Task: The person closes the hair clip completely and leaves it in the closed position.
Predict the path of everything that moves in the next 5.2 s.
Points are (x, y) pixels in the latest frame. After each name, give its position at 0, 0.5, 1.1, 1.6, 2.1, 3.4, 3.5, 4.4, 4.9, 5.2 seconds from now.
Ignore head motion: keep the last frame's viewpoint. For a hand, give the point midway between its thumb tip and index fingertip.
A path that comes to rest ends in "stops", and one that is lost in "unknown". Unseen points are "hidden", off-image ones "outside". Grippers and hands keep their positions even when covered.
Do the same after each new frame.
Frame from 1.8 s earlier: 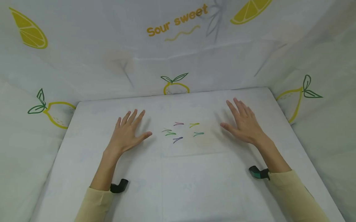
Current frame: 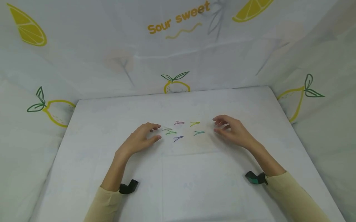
left hand: (164, 133) (169, 134) (175, 135) (179, 136) (183, 137) (194, 139) (194, 139) (199, 138) (198, 136) (198, 135)
right hand: (219, 126) (215, 128) (211, 131) (209, 132) (209, 133) stops

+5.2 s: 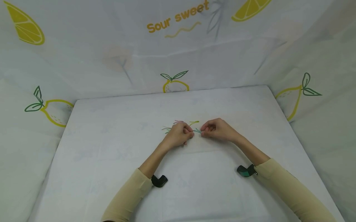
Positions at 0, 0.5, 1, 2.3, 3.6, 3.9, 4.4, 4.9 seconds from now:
right hand: (207, 133) (207, 134) (207, 133) (205, 130) stops

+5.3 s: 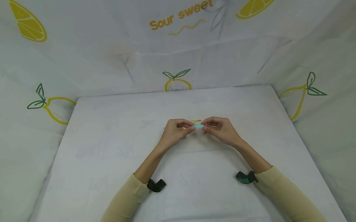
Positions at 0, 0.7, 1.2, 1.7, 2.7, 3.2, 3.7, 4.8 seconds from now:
light blue hair clip: (199, 126) (198, 128) (199, 130) (199, 132) stops
left hand: (199, 128) (198, 131) (198, 133) (197, 135) (198, 137) (198, 136) (197, 135) (197, 133)

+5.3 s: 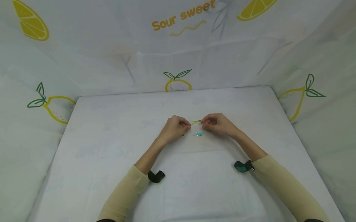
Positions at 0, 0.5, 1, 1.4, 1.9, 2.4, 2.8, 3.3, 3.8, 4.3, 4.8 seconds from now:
left hand: (194, 128) (193, 125) (193, 123) (194, 122) (195, 123) (196, 123) (197, 123) (197, 124) (197, 124) (196, 122) (196, 120)

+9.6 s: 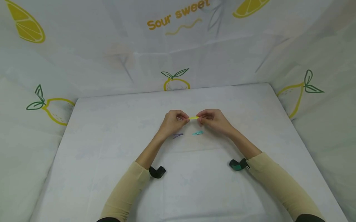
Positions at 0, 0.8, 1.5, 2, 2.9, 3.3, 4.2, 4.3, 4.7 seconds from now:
left hand: (193, 120) (193, 121) (194, 121) (194, 122) (194, 123) (193, 122) (189, 119) (188, 118) (183, 115)
right hand: (202, 119) (203, 119) (204, 120) (203, 121) (203, 121) (203, 120) (199, 118) (199, 118) (194, 117)

